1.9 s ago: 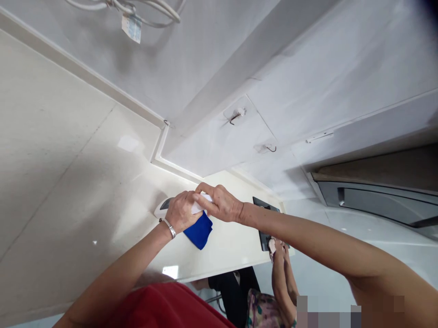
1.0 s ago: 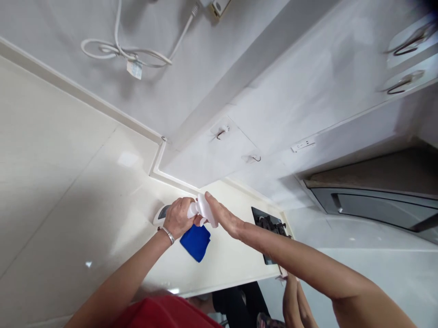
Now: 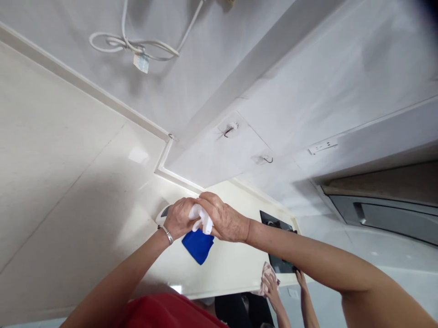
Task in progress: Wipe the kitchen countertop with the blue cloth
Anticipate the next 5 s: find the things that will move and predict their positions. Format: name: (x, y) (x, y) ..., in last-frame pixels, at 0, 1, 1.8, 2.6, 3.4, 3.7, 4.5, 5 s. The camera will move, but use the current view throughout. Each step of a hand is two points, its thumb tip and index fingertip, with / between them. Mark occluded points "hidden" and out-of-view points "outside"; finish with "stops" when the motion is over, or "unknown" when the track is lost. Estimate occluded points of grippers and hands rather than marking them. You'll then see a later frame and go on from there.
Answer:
left hand: (202, 215)/(198, 206) (197, 208)/(194, 209) (191, 209)/(193, 200) (195, 206)/(193, 199) (197, 208)/(197, 202) (196, 207)/(195, 203) (197, 208)/(196, 203) (200, 209)/(196, 207)
right hand: (202, 230)/(197, 200) (189, 211)/(199, 199) (226, 213)/(212, 191) (186, 188)/(194, 189) (207, 212)/(204, 197) (204, 208)/(209, 214) (221, 212)/(203, 203) (198, 219)/(199, 206)

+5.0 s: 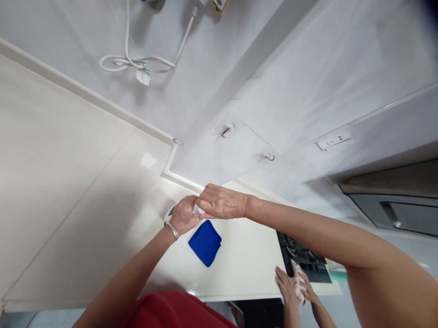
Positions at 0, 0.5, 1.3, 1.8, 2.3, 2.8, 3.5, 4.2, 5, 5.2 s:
white spray bottle: (189, 210) (192, 208) (198, 218) (196, 212) (196, 208) (197, 208) (196, 207) (199, 207) (196, 212) (192, 209)
left hand: (204, 209)/(199, 207) (203, 208)/(200, 201) (207, 224)/(207, 201) (207, 217)/(205, 210) (205, 206)/(195, 191) (207, 206)/(208, 195) (204, 203)/(201, 206) (205, 203)/(203, 201) (204, 213)/(202, 207) (203, 211)/(200, 205)
right hand: (199, 218)/(201, 206) (202, 196)/(194, 194) (214, 198)/(201, 191) (209, 210)/(209, 203) (209, 202)/(215, 210) (206, 210)/(216, 215) (205, 199)/(217, 205) (219, 196)/(216, 201) (204, 222)/(208, 210) (199, 213)/(204, 206)

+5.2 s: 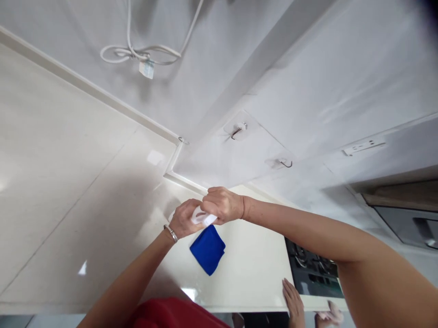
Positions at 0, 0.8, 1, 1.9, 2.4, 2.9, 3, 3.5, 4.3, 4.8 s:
white spray bottle: (194, 217) (195, 212) (196, 209) (190, 215) (184, 236) (179, 239) (174, 245) (157, 272) (105, 252) (51, 235)
left hand: (206, 218)/(203, 212) (203, 211)/(200, 205) (202, 212)/(198, 203) (191, 221)/(187, 207) (182, 247)/(181, 218) (182, 239)/(165, 218) (178, 245)/(163, 222) (159, 271)/(146, 235) (126, 249)/(106, 221) (90, 231)/(63, 215)
right hand: (201, 223)/(207, 214) (201, 202)/(204, 199) (201, 201)/(203, 192) (211, 227)/(212, 202) (193, 250)/(187, 220) (187, 253)/(186, 225) (187, 259)/(179, 233) (170, 319)/(143, 259) (63, 224)/(59, 197) outside

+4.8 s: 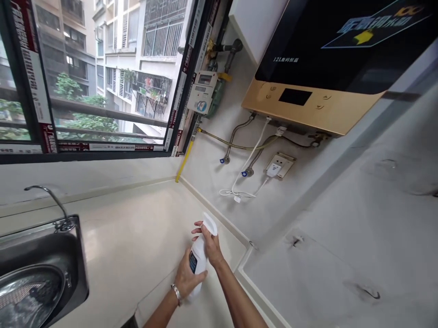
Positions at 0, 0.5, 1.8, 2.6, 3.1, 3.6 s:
white spray bottle: (199, 258) (200, 246) outside outside hidden hidden
left hand: (204, 271)/(197, 255) (208, 259)/(197, 239) outside outside unknown
right hand: (203, 226)/(197, 225) (199, 211)/(193, 212) outside/(257, 319) outside unknown

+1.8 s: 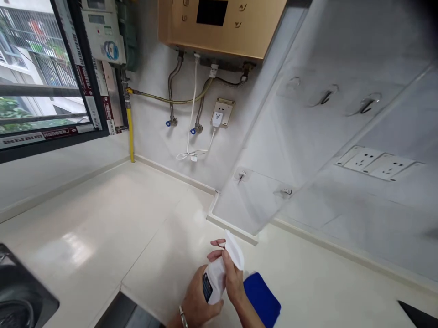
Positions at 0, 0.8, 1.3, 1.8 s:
white spray bottle: (217, 275) outside hidden hidden
left hand: (218, 304)/(214, 271) outside unknown
right hand: (225, 251)/(215, 250) outside unknown

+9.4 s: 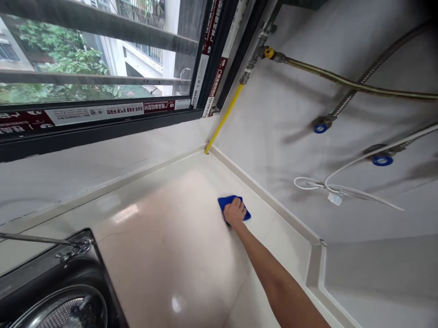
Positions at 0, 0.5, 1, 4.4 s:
blue cloth: (234, 210) (140, 237) (216, 304) outside
right hand: (230, 205)/(235, 197) (133, 245)/(132, 224) (214, 317)/(209, 288) outside

